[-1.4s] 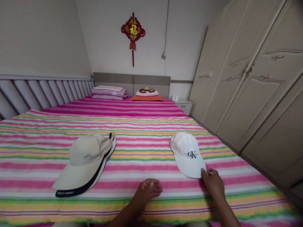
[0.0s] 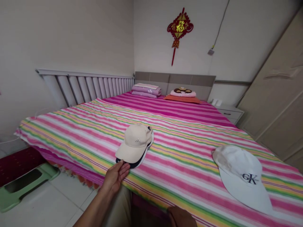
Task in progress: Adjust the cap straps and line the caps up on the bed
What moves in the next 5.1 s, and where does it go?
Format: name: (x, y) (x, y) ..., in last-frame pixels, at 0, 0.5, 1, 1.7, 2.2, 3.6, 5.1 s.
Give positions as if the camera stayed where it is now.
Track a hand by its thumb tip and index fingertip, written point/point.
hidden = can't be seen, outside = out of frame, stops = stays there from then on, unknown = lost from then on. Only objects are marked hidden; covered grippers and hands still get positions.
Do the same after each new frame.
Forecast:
beige baseball cap: (134, 142) (135, 140) (149, 138) (173, 176) (179, 201) (194, 212) outside
left hand: (124, 162)/(124, 162) (126, 156)/(124, 156) (140, 165)/(138, 160) (155, 196)/(159, 190) (152, 170)/(157, 173) (185, 172)/(180, 164) (217, 208)/(209, 189)

